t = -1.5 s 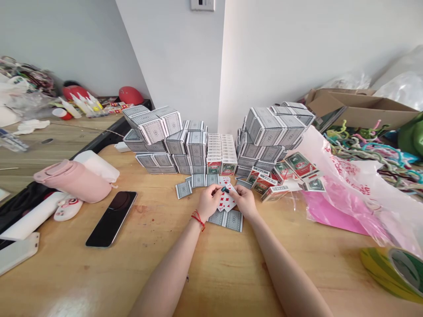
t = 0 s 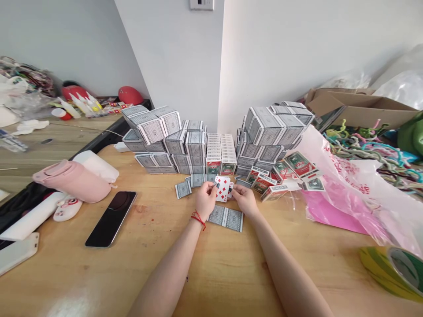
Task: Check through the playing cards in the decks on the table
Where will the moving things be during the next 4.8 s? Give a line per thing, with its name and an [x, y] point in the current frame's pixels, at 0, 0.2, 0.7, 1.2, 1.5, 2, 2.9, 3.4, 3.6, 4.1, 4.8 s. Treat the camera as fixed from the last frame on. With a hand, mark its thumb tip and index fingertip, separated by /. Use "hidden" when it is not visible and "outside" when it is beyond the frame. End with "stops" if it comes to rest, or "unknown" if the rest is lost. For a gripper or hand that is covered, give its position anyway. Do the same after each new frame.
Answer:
left hand: [217, 188]/[216, 188] [217, 188]/[216, 189] [218, 188]/[217, 189] [218, 188]/[217, 189] [218, 189]/[217, 190] [218, 188]/[217, 190] [218, 188]/[217, 190] [223, 192]/[222, 196] [226, 195]/[225, 199] [222, 191]/[220, 195] [224, 193]/[222, 197]

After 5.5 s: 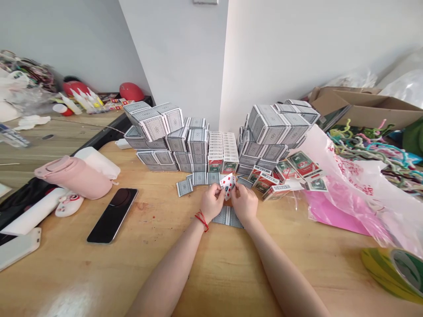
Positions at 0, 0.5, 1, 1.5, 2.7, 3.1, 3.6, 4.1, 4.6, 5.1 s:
left hand: [226, 191]/[222, 196] [225, 190]/[221, 196] [223, 189]/[219, 194] [223, 188]/[220, 195] [225, 191]/[223, 198] [225, 191]/[224, 197] [228, 195]/[230, 192] [224, 192]/[225, 192] [228, 195]/[231, 190] [228, 195]/[230, 194]

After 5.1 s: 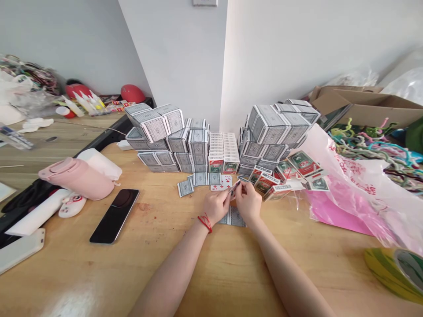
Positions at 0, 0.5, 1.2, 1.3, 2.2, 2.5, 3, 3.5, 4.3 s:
red diamond playing cards: [233, 189] [231, 189] [228, 189] [227, 188] [221, 191] [220, 191] [220, 190] [222, 192] [224, 193]
left hand: [229, 195]/[231, 195] [228, 190]/[224, 199] [224, 190]/[220, 200] [222, 190]/[220, 199] [230, 191]/[229, 188] [230, 191]/[228, 187] [226, 187]/[226, 188] [218, 183]/[218, 186] [218, 185]/[218, 179]
right hand: [240, 185]/[238, 185] [238, 183]/[230, 184] [233, 186]/[231, 195] [231, 186]/[230, 195] [222, 196]/[222, 200] [221, 197]/[221, 201] [219, 197]/[221, 202] [224, 192]/[225, 195] [228, 190]/[227, 184]

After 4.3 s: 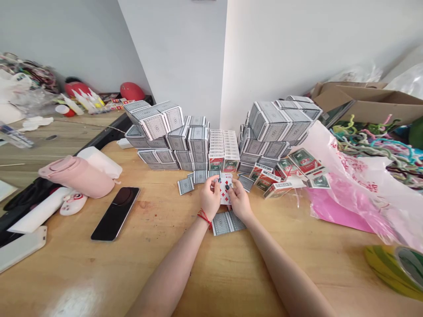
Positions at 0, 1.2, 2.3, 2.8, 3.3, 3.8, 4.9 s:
left hand: [218, 183]/[218, 177] [219, 186]/[220, 183] [218, 189]/[220, 187] [218, 188]/[222, 188] [224, 187]/[228, 181] [221, 181]/[224, 189] [220, 184]/[221, 192]
right hand: [228, 188]/[227, 182] [232, 188]/[230, 183] [234, 190]/[231, 187] [234, 189]/[231, 188] [237, 189]/[233, 188] [234, 190]/[232, 191] [228, 189]/[224, 195]

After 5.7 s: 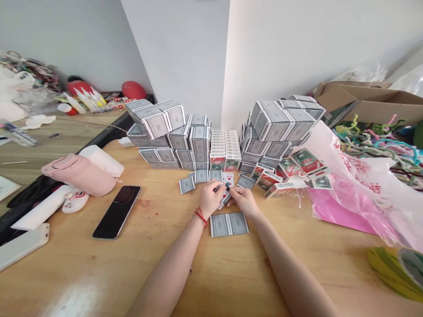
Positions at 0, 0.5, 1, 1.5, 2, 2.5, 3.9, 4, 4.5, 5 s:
red diamond playing cards: [223, 195] [223, 194] [227, 188] [227, 187] [232, 186] [230, 185] stops
right hand: [229, 189]/[226, 197] [227, 189]/[222, 193] [233, 186]/[228, 185] [235, 185]/[234, 185] [242, 185]/[237, 184] [236, 186]/[236, 187] [234, 187]/[234, 188] [233, 187]/[235, 189] [234, 186]/[234, 186] [235, 188]/[231, 187]

